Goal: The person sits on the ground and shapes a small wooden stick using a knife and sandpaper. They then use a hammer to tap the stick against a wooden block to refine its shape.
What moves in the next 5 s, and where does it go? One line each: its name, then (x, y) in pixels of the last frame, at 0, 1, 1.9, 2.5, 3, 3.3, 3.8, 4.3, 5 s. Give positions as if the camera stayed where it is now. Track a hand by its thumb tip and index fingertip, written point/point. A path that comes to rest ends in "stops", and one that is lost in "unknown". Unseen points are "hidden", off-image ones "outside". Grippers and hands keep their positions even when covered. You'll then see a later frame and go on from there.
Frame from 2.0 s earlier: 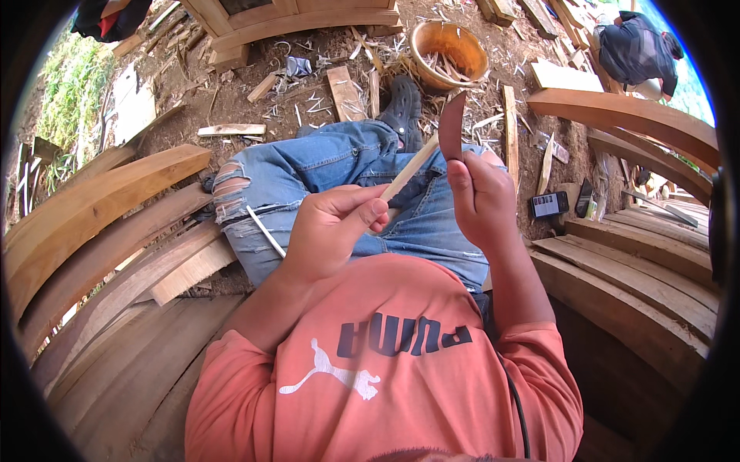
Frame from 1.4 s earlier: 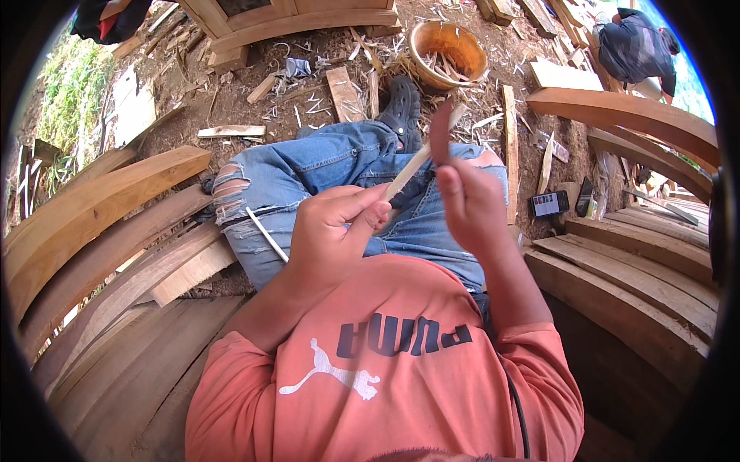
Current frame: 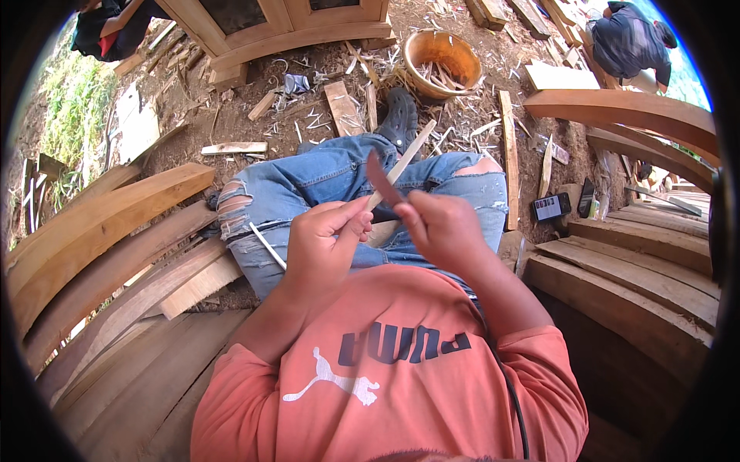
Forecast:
curved-blade knife: (384, 185) (380, 192) (400, 157) (410, 148) (425, 135) (410, 146) (381, 166) (476, 128) (376, 197)
left hand: (367, 213)/(371, 196) (365, 211)/(365, 191) (357, 207)/(355, 187) (354, 204)/(355, 184) (359, 204)/(362, 185) (355, 203)/(356, 184) (353, 202)/(354, 186) (370, 200)/(374, 187) (376, 219)/(376, 207)
right hand: (407, 192)/(426, 205) (407, 194)/(425, 205) (403, 188)/(420, 199) (420, 174)/(431, 189) (412, 179)/(423, 195) (410, 179)/(422, 193) (403, 184)/(419, 196) (438, 157)/(438, 156) (392, 225)/(391, 213)

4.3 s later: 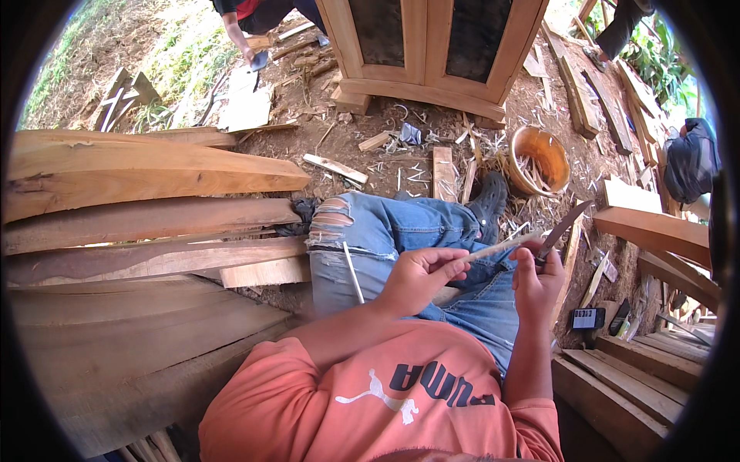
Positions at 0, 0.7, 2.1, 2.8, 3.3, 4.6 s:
curved-blade knife: (557, 233) (461, 263) (449, 191) (438, 195) stops
thin whittled wooden stick: (499, 247) hidden (437, 184) (439, 185) (439, 181) (437, 187)
left hand: (460, 264)/(464, 255) (456, 281)/(458, 272) (429, 193)/(428, 191) (431, 193)/(433, 198) (433, 191)/(433, 197) (432, 197)/(436, 201)
right hand: (523, 247)/(521, 247) (465, 290)/(468, 281) (451, 196)/(452, 212) (446, 202)/(453, 220) stops

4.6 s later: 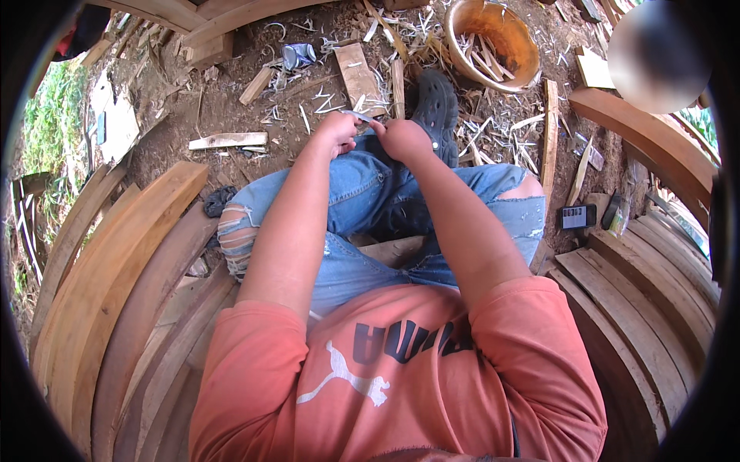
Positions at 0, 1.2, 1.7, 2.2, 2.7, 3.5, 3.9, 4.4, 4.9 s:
curved-blade knife: (363, 118) (360, 117) (360, 107) (362, 106) (358, 103) (401, 103) (426, 95) (383, 90) (372, 86)
thin whittled wooden stick: (357, 106) (355, 103) (355, 101) (357, 101) (354, 98) (365, 70) (364, 75) (356, 91) (357, 97)
left hand: (355, 122)/(361, 124) (351, 116)/(359, 121) (352, 114)/(354, 117) (353, 114)/(356, 119) (353, 115)/(355, 120) (356, 92)/(352, 96) (350, 94)/(346, 94) (337, 96)/(336, 99) (347, 103)/(344, 108)
right hand: (373, 125)/(388, 137) (372, 123)/(388, 138) (369, 114)/(382, 129) (372, 115)/(383, 130) (369, 111)/(381, 126) (402, 106)/(401, 122) (424, 118)/(417, 125) (392, 104)/(396, 111) (380, 98)/(386, 107)

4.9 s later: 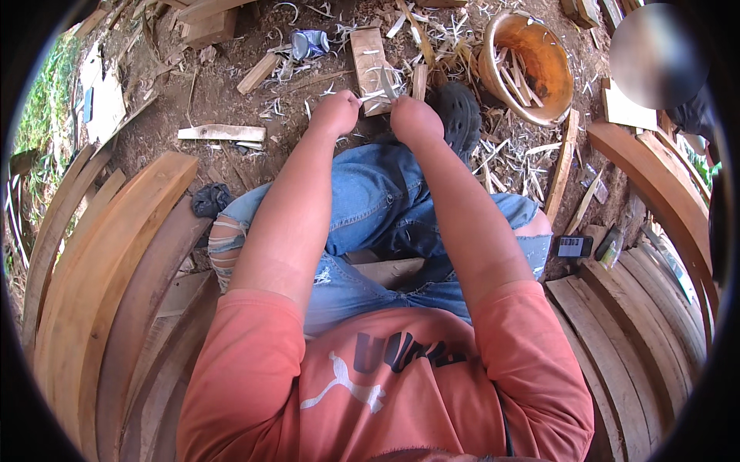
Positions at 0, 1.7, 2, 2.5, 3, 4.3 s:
curved-blade knife: (388, 87) (390, 89) (406, 81) (419, 98) (375, 101) (375, 95)
thin whittled wooden stick: (370, 96) (370, 97) (381, 87) (361, 72) (361, 76) (364, 86)
right hand: (395, 102)/(400, 111) (399, 115)/(398, 116) (406, 97)/(406, 107) (414, 119)/(411, 122) (393, 115)/(393, 117) (388, 105)/(398, 118)

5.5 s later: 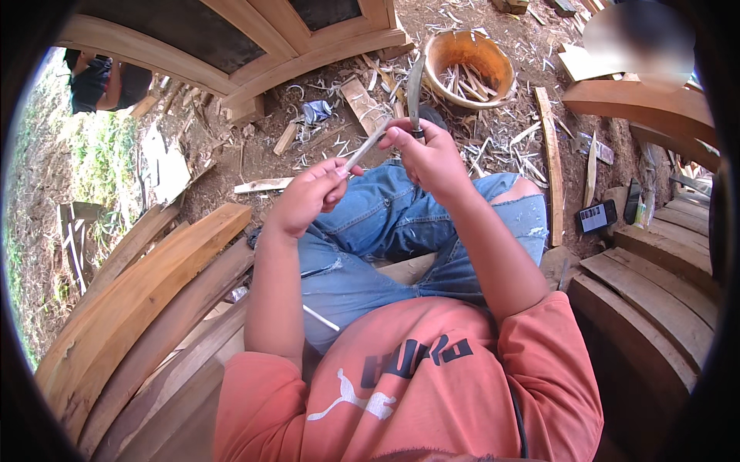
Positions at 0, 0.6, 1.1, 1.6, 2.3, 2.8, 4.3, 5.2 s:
curved-blade knife: (414, 102) (454, 145) (459, 163) (524, 183) (517, 171) (536, 171) (507, 167) (547, 236)
thin whittled wooden stick: (364, 149) (373, 171) (405, 188) (465, 67) stops
white cigarette-like stick: (320, 318) (320, 318) (320, 318) (320, 318) (318, 320) (505, 429) (242, 176) (298, 180)
left hand: (344, 168)/(361, 175) (371, 243)/(371, 232) (368, 266)/(358, 246) (309, 291)/(286, 279) (317, 321)/(322, 315) (505, 460)/(511, 455) (238, 176)/(241, 164) (296, 181)/(297, 175)
right hand: (392, 132)/(390, 137) (418, 196)/(410, 187) (453, 202)/(446, 192) (511, 201)/(510, 194) (506, 191)/(506, 190) (514, 182)/(512, 181) (496, 192)/(486, 193) (530, 264)/(530, 267)

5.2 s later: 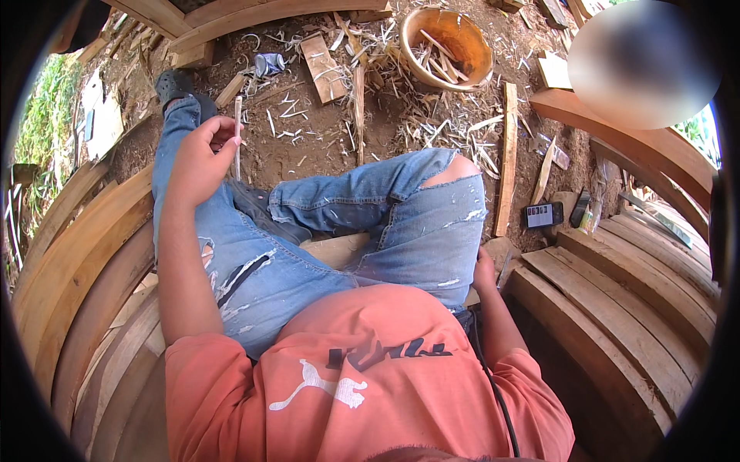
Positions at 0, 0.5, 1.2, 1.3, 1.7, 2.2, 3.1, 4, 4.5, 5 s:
curved-blade knife: (493, 226) (496, 244) (478, 263) (477, 266) (477, 266) (480, 266) hidden hidden hidden hidden
white cigarette-like stick: (238, 137) (232, 140) (219, 143) (219, 142) (221, 141) (221, 143) (180, 102) (173, 124) (176, 125) (191, 116)
left hand: (236, 139)/(238, 131) (232, 140)/(234, 133) (215, 140)/(217, 131) (214, 140)/(215, 130) (217, 137)/(218, 128) (218, 139)/(218, 131) (179, 101)/(177, 92) (174, 125)/(174, 120) (176, 126)/(177, 123) (190, 119)/(192, 109)
right hand: (470, 250)/(470, 252) (492, 260)/(489, 266) (480, 276)/(485, 278) (476, 276)/(482, 278) (478, 281)/(484, 283) (482, 275)/(491, 277) (464, 234)/(482, 216) (409, 150)/(425, 142) (292, 166)/(294, 157) (259, 168)/(255, 163)

